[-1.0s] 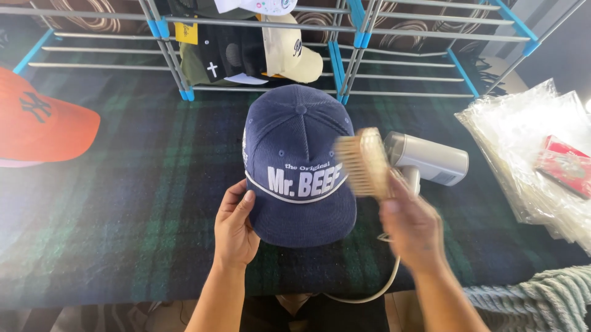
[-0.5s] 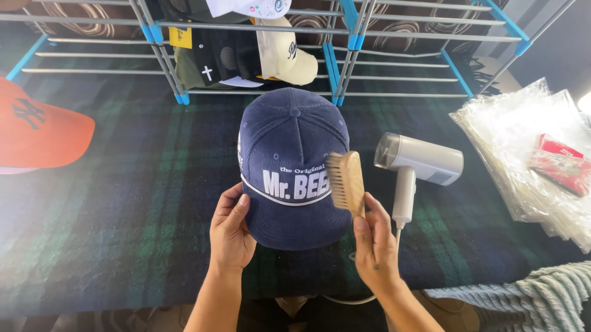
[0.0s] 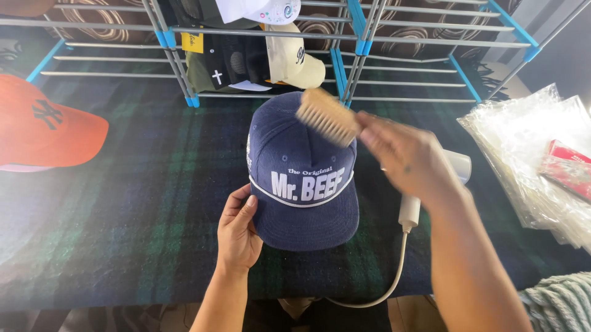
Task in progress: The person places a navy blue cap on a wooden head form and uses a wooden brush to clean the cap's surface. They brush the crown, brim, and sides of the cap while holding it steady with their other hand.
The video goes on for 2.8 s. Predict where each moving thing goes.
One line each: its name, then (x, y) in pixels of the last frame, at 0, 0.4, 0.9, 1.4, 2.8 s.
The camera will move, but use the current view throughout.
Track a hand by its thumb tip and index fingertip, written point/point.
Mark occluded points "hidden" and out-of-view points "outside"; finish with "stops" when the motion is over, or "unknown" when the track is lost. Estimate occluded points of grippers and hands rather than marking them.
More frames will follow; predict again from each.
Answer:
wooden brush: (329, 117) (356, 139) (337, 175) (328, 108) (329, 78)
right hand: (366, 139)/(361, 120) (382, 177)/(380, 154) (367, 215)/(372, 192) (369, 132)/(361, 120) (361, 98)/(352, 95)

